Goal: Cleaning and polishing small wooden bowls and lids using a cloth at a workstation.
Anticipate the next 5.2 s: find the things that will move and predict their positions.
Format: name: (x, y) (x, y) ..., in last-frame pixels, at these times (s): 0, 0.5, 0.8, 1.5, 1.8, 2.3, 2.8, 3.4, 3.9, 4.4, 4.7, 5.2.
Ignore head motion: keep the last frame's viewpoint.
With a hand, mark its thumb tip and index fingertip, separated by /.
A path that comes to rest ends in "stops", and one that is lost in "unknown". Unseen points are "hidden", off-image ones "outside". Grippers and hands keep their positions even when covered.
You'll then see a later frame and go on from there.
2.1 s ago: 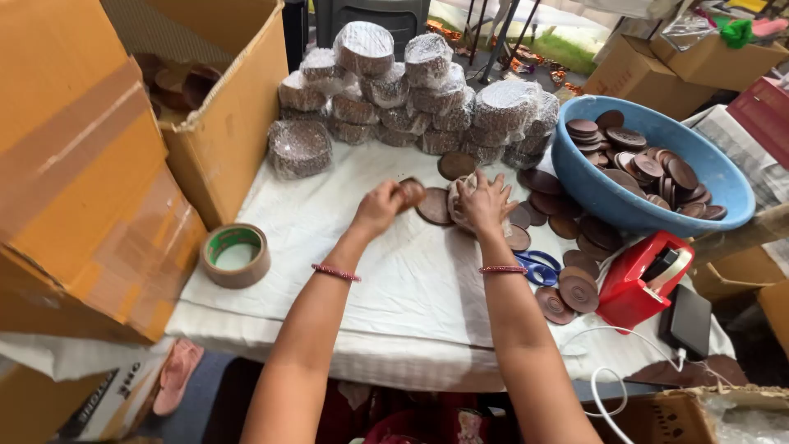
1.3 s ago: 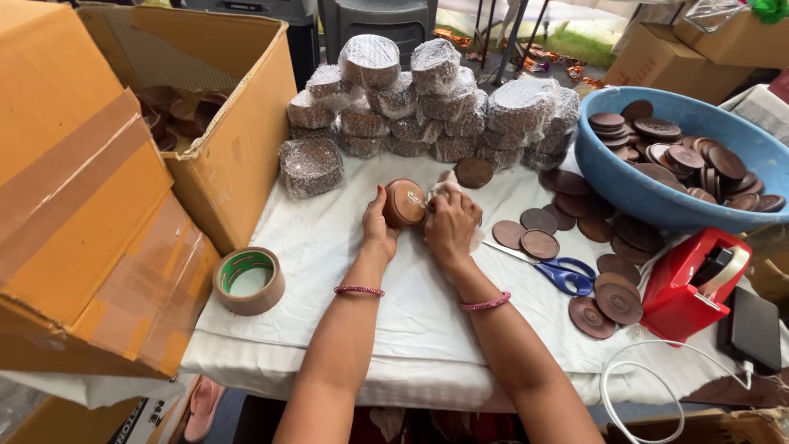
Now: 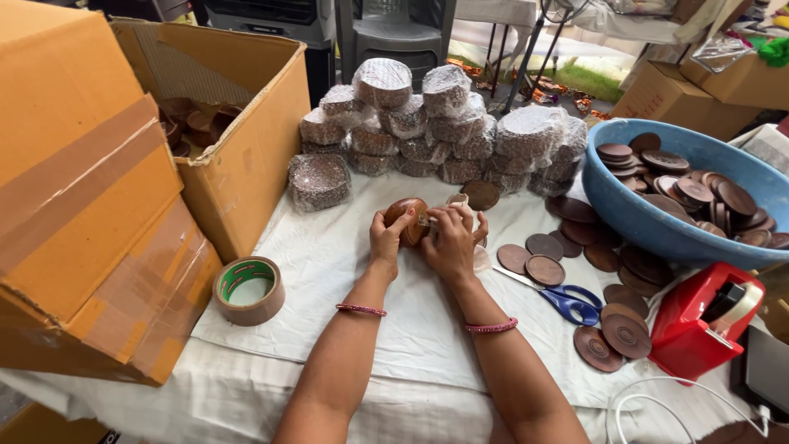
small wooden bowl: (407, 221) (410, 220) (428, 233) (415, 221) (412, 221) (445, 237) (417, 236) (425, 238) (422, 228) (420, 222) (423, 218) (427, 220)
off-white polishing cloth: (469, 226) (472, 239) (472, 239) (461, 229) (435, 229) (461, 238) (443, 201) (450, 232) (430, 219) (423, 219) (425, 251) (427, 239)
left hand: (410, 210)/(401, 210) (435, 233)/(419, 210) (443, 262)/(445, 241) (435, 241)/(426, 225) (397, 208)/(410, 207) (432, 219)/(453, 221) (378, 208)/(430, 203) (417, 211)/(410, 206) (411, 209)/(422, 213) (393, 203)/(434, 206) (406, 210)/(417, 195) (426, 219)/(421, 195)
right hand: (430, 234)/(431, 210) (429, 210)/(426, 204) (322, 239)/(318, 240) (461, 220)/(469, 212) (428, 220)/(430, 212) (469, 208)/(456, 205) (416, 236)/(412, 218) (458, 210)/(460, 203) (433, 215)/(430, 217) (399, 243)/(423, 216) (418, 222)/(422, 226) (446, 210)/(429, 216)

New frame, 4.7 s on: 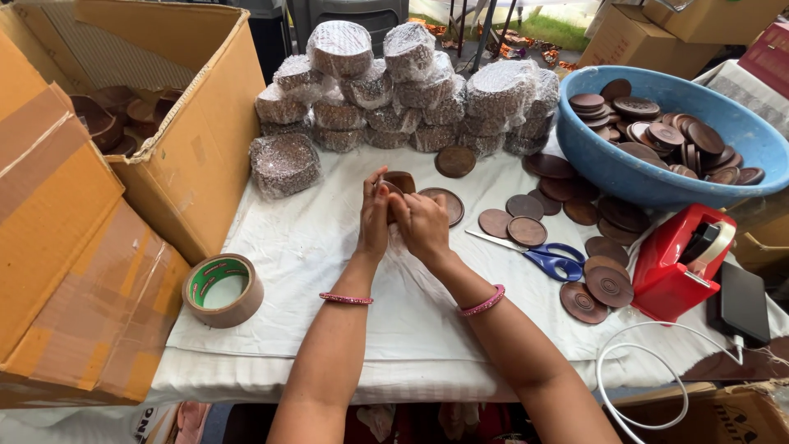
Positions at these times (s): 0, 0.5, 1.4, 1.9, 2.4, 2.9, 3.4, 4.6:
small wooden bowl: (396, 194) (400, 195) (393, 201) (392, 199) (391, 194) (380, 200) (387, 209) (395, 204)
off-white polishing cloth: (401, 228) (402, 215) (404, 204) (409, 196) (398, 189) (415, 184) (393, 189) hidden
left hand: (376, 186)/(387, 170) (399, 195)/(392, 169) (378, 189)/(389, 166) (379, 194)/(394, 174) (371, 189)/(396, 176) (353, 181)/(392, 172) (376, 192)/(387, 172) (382, 200)/(389, 175)
right hand: (390, 199)/(396, 202) (419, 182)/(403, 190) (393, 201)/(397, 193) (389, 205)/(388, 194) (381, 217)/(389, 188) (370, 228)/(378, 216) (385, 206)/(388, 197) (394, 199)/(395, 190)

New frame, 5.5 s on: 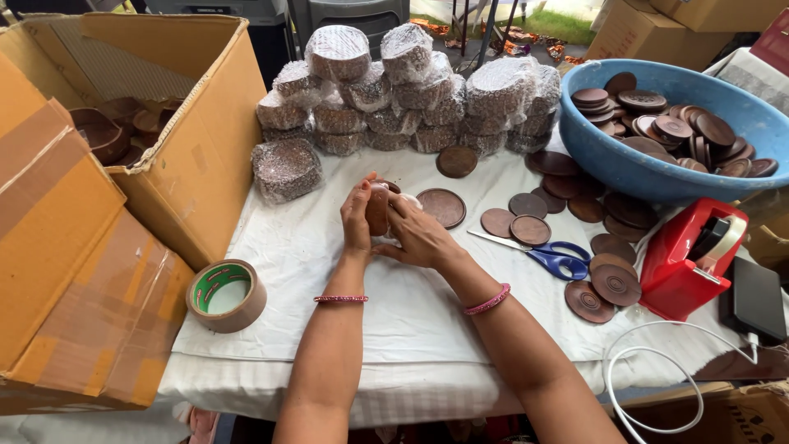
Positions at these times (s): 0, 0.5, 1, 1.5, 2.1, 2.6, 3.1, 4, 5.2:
small wooden bowl: (381, 207) (368, 197) (405, 206) (409, 210) (405, 209) (411, 211) (407, 208) (417, 215) (412, 213)
left hand: (362, 183)/(378, 174) (344, 182)/(356, 167) (415, 218)/(414, 182) (424, 225)/(400, 173) (416, 228)/(403, 173) (428, 226)/(409, 181) (402, 201)/(398, 176) (402, 214)/(403, 194) (404, 221)/(405, 195)
right hand: (373, 250)/(379, 200) (398, 210)/(395, 188) (423, 200)/(427, 178) (418, 205)/(412, 183) (410, 224)/(404, 178) (418, 208)/(416, 188) (409, 210)/(418, 177) (417, 201)/(406, 184) (428, 208)/(420, 183)

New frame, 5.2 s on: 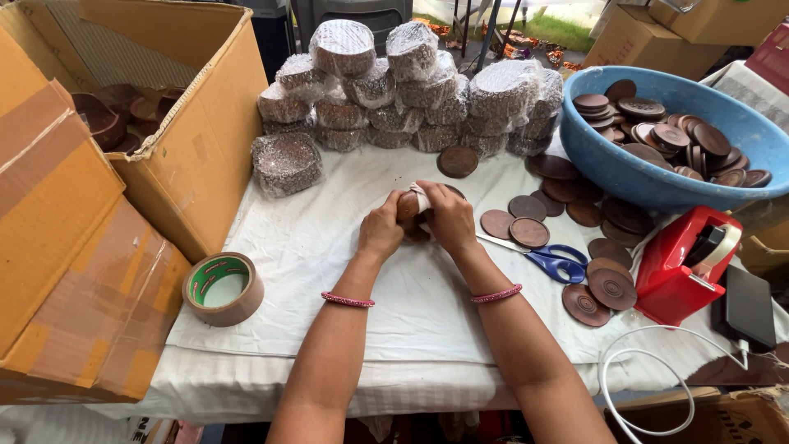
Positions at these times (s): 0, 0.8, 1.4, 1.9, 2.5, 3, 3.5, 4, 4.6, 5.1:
left hand: (403, 219)/(404, 193) (402, 211)/(397, 183) (405, 213)/(395, 177) (412, 218)/(397, 192) (408, 215)/(395, 191) (402, 208)/(398, 192) (402, 208)/(399, 186) (404, 212)/(396, 191) (397, 205)/(397, 188) (394, 203)/(391, 172)
right hand: (427, 207)/(419, 182) (420, 202)/(412, 173) (421, 202)/(415, 175) (415, 201)/(403, 182) (417, 206)/(405, 182) (426, 207)/(420, 180) (422, 206)/(418, 181) (418, 202)/(410, 179) (425, 198)/(417, 174) (414, 203)/(411, 178)

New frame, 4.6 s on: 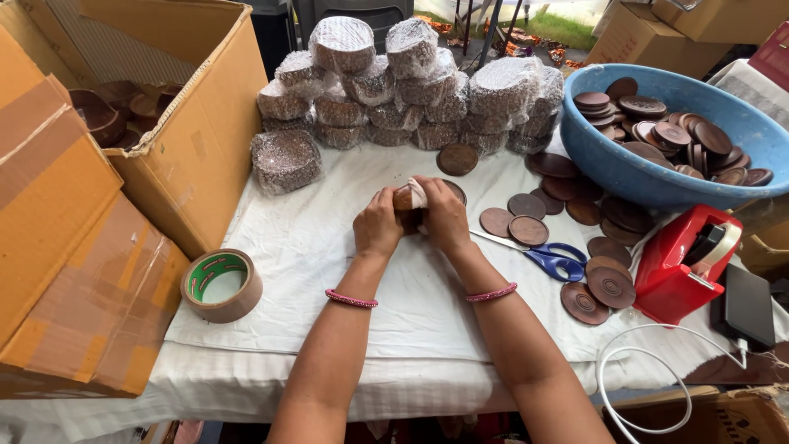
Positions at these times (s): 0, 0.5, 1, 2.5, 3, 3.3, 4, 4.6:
small wooden bowl: (407, 208) (405, 208) (405, 208) (404, 211) (400, 206) (396, 193) (390, 193) (389, 191)
off-white polishing cloth: (418, 195) (406, 197) (413, 196) (423, 189) (424, 197) (425, 185) (405, 187) (399, 193)
left hand: (395, 206)/(395, 189) (392, 204)/(389, 173) (399, 201)/(394, 173) (411, 219)/(398, 193) (396, 204)/(391, 188) (390, 193)/(386, 181) (373, 180)/(389, 166) (368, 181)/(392, 171)
right hand: (422, 199)/(414, 175) (412, 204)/(408, 179) (417, 205)/(415, 180) (411, 202)/(399, 183) (425, 205)/(416, 182) (431, 191)/(438, 184) (380, 221)/(400, 190) (375, 217)/(388, 194)

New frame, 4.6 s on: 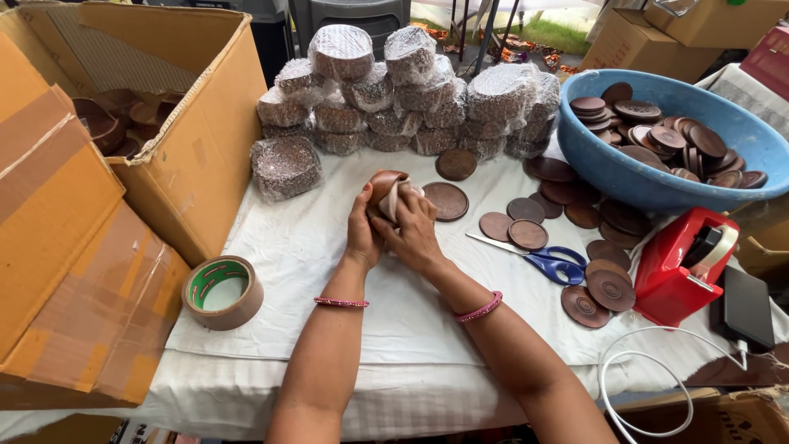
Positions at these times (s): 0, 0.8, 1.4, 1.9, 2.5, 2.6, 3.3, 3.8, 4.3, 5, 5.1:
small wooden bowl: (387, 196) (384, 196) (384, 219) (383, 204) (381, 200) (383, 203) (378, 195) (404, 198) (384, 211) (358, 196) (351, 198)
off-white polishing cloth: (397, 199) (403, 193) (410, 252) (394, 223) (410, 200) (402, 201) (414, 232) (426, 215) (400, 193) (414, 235) (405, 222)
left hand: (366, 187)/(390, 176) (362, 184)/(389, 177) (362, 190)/(362, 175) (369, 184)/(373, 170) (359, 183)/(378, 173) (364, 183)/(390, 176) (371, 189)/(363, 167) (378, 189)/(385, 183) (370, 191)/(380, 176) (350, 196)/(335, 176) (348, 195)/(326, 179)
right hand: (374, 223)/(387, 200) (381, 234)/(384, 208) (393, 235)/(382, 223) (390, 209)/(377, 201) (406, 204)/(415, 196) (395, 213)/(397, 205) (418, 207)/(406, 210) (416, 207)/(422, 177) (389, 218)/(386, 180) (396, 213)/(401, 187) (394, 232)/(389, 206)

